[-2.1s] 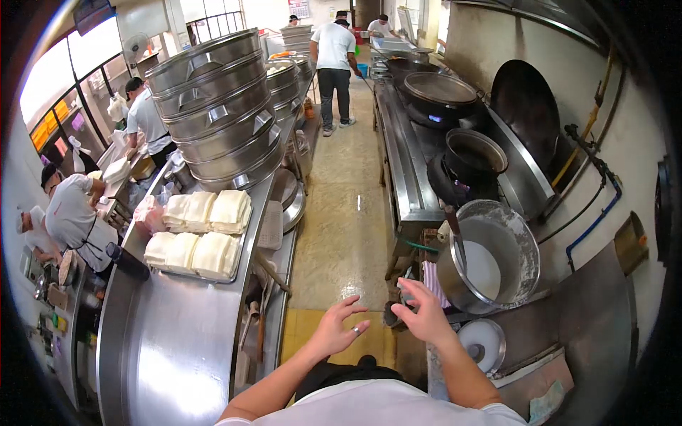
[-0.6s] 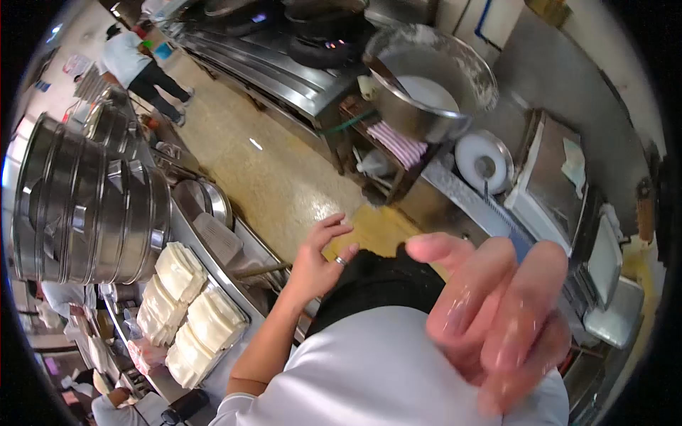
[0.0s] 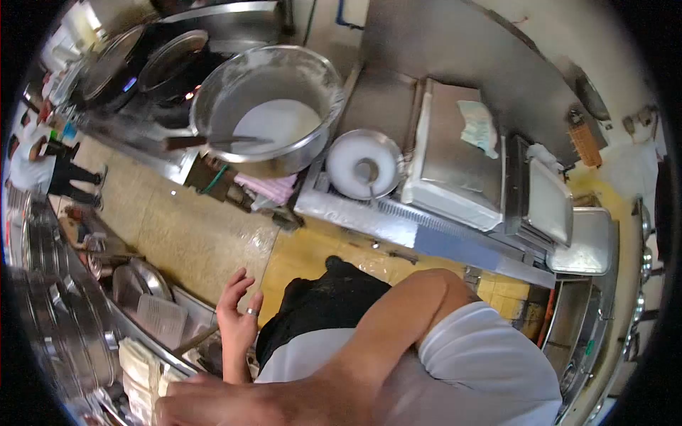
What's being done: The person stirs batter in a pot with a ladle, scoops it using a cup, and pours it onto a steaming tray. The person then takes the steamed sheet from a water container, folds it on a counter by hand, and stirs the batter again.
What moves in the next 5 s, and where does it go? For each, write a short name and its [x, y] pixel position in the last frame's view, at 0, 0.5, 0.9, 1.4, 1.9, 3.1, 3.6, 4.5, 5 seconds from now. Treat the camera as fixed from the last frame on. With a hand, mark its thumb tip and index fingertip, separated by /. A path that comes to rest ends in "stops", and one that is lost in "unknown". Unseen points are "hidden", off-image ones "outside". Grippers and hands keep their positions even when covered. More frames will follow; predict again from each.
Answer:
long metal ladle with wooden handle: [226, 140] [226, 140] [250, 116] [282, 89] [293, 131] [285, 114] [302, 130] [288, 129] [297, 130]
left hand: [259, 296]/[251, 280] [278, 247]/[266, 231] [245, 200]/[239, 186] [221, 160]/[218, 146] [231, 159]/[227, 150] stops
right hand: outside [286, 256]/[270, 241] [168, 159]/[150, 146] [279, 69]/[294, 55] [301, 124]/[325, 121] [327, 135]/[325, 117] [336, 114]/[346, 113] [318, 137]/[318, 128] [329, 118]/[337, 116]

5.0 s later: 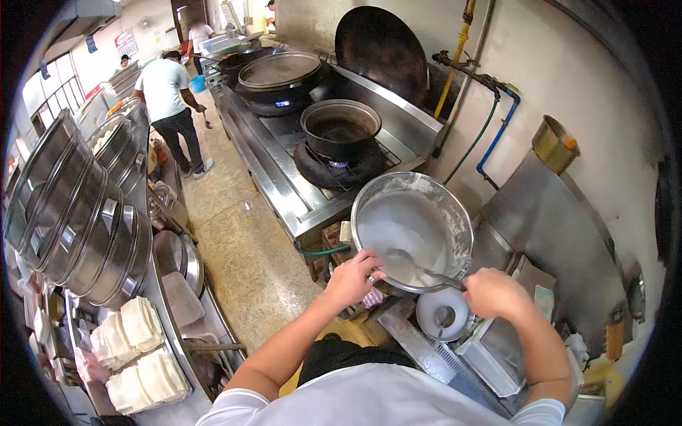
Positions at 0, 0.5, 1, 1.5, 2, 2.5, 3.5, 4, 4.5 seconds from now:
long metal ladle with wooden handle: [426, 271] [435, 255] [423, 248] [415, 263] [424, 273] [443, 265] [433, 257] [433, 257] [434, 277]
left hand: [383, 276]/[380, 265] [384, 274]/[380, 264] [382, 274]/[380, 263] [384, 273]/[380, 263] [385, 273]/[383, 264] [385, 275]/[383, 266] [384, 275]/[381, 266] [382, 274]/[383, 264] [426, 337]/[428, 331]
right hand: [472, 297]/[475, 295] [471, 293]/[472, 289] [453, 295]/[457, 287] [447, 301]/[451, 295] [466, 303]/[465, 299] [479, 296]/[479, 295] [444, 333]/[452, 318] [446, 313]/[451, 298] [462, 306]/[479, 283]

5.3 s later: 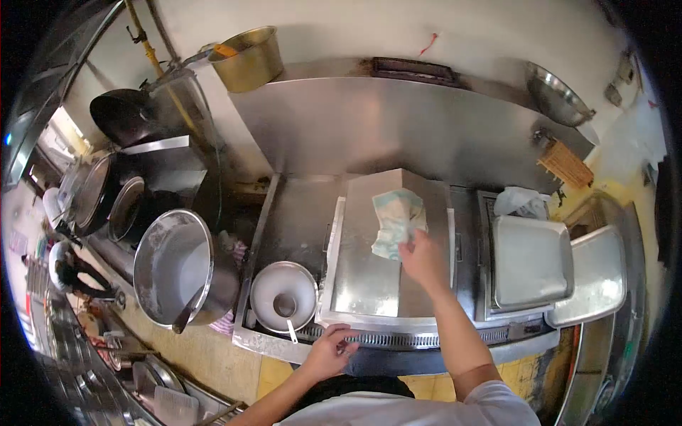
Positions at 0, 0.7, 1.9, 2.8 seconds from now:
white cloth with blue stripe: [396, 222] [398, 219] outside outside
rectangular steel steamer lid: [392, 247] [386, 243] outside outside
left hand: [357, 346]/[356, 336] [324, 361]/[322, 351] outside outside
right hand: [401, 245]/[415, 234] [400, 227]/[409, 223] outside outside

